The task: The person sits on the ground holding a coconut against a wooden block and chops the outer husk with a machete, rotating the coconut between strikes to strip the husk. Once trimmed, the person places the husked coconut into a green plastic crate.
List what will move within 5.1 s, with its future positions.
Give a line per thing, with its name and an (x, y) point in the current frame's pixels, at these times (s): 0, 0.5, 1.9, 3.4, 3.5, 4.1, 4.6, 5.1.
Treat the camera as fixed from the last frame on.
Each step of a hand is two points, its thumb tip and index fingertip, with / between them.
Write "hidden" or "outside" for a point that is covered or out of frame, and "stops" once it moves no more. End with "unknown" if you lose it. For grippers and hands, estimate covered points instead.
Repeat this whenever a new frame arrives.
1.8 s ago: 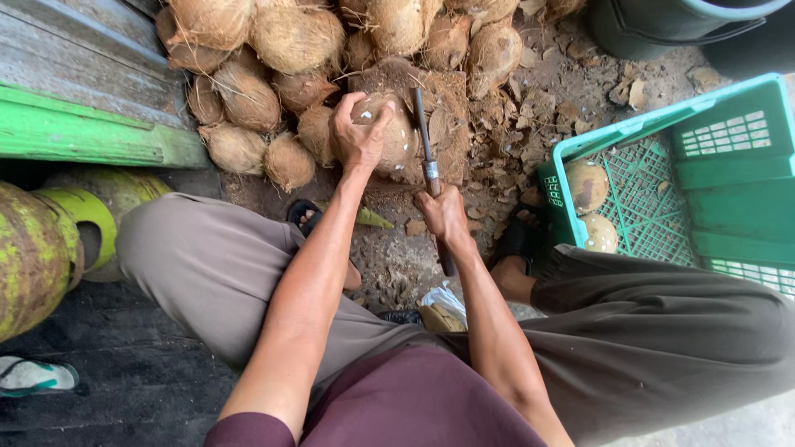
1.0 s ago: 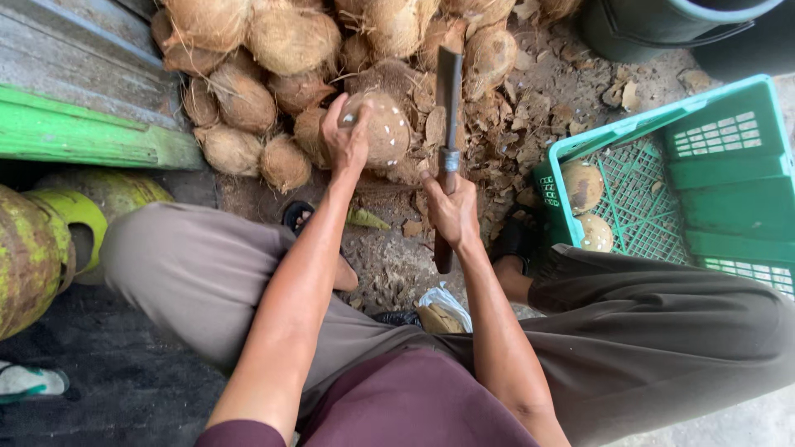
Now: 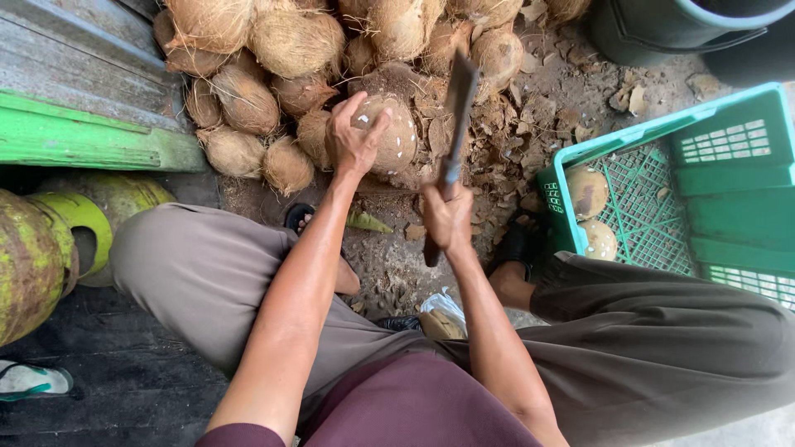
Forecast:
wooden-handled machete: (451, 166) (453, 164) (419, 188) (440, 180) (448, 177) (432, 173) (433, 169) (437, 166)
left hand: (388, 112)/(365, 95) (387, 117)/(369, 96) (363, 110)/(349, 98) (385, 129)/(368, 104) (383, 131)/(366, 98) (377, 102)/(366, 95) stops
right hand: (424, 186)/(428, 201) (431, 184)/(437, 199) (402, 203)/(411, 215) (425, 191)/(432, 206) (428, 186)/(437, 204) (418, 189)/(422, 199) (417, 184)/(426, 203) (419, 181)/(427, 199)

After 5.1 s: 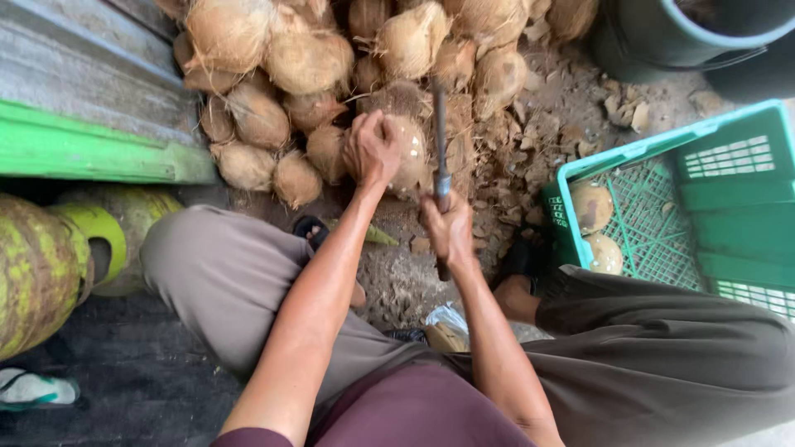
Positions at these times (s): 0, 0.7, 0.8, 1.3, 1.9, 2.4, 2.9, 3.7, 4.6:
shelled coconut with white spots: (396, 154) (398, 155) (395, 157) (395, 158) (390, 155) (384, 156) (377, 153) (379, 145) (370, 151)
wooden-handled machete: (442, 181) (441, 176) (443, 181) (450, 183) (441, 184) (437, 192) (425, 198) (427, 195) (436, 199)
left hand: (385, 120)/(381, 115) (387, 125)/(382, 117) (385, 125)/(380, 116) (384, 123)/(381, 117) (382, 127)/(380, 120) (374, 122)/(369, 117) (389, 131)/(369, 114) (379, 123)/(353, 112) (382, 135)/(361, 112)
right hand: (424, 196)/(433, 213) (421, 197)/(431, 213) (423, 195)/(428, 210) (431, 196)/(441, 212) (422, 202)/(433, 218) (419, 203)/(429, 220) (406, 209)/(417, 225) (408, 206)/(417, 222) (424, 222)/(435, 229)

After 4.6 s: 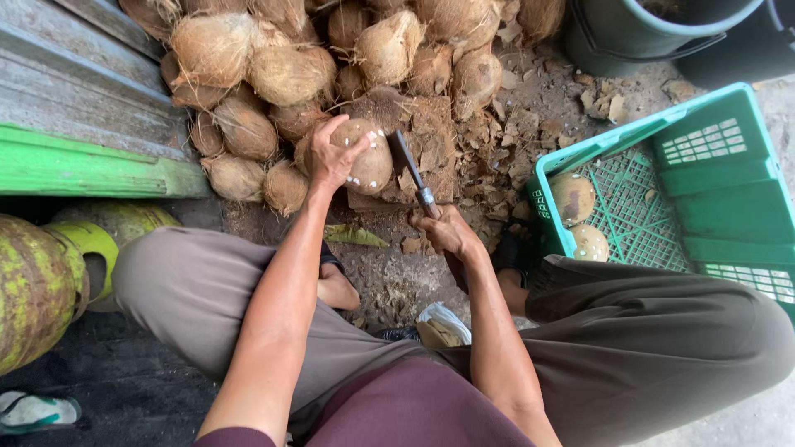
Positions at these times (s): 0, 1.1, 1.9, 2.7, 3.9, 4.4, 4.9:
shelled coconut with white spots: (359, 156) (356, 164) (376, 158) (372, 159) (361, 172) (360, 168) (336, 171)
wooden-handled machete: (426, 200) (461, 175) (435, 185) (433, 180) (410, 209) (416, 206) (411, 203)
left hand: (369, 141)/(348, 120) (376, 197)/(341, 128) (366, 119)/(368, 124) (369, 124)/(360, 114) (348, 140)/(338, 131) (349, 140)/(335, 136) (330, 151)/(319, 146)
right hand: (416, 223)/(427, 230) (443, 183)/(450, 200) (421, 197)/(429, 215) (420, 196)/(431, 212) (409, 219)/(414, 224) (405, 218)/(415, 232) (399, 216)/(413, 229)

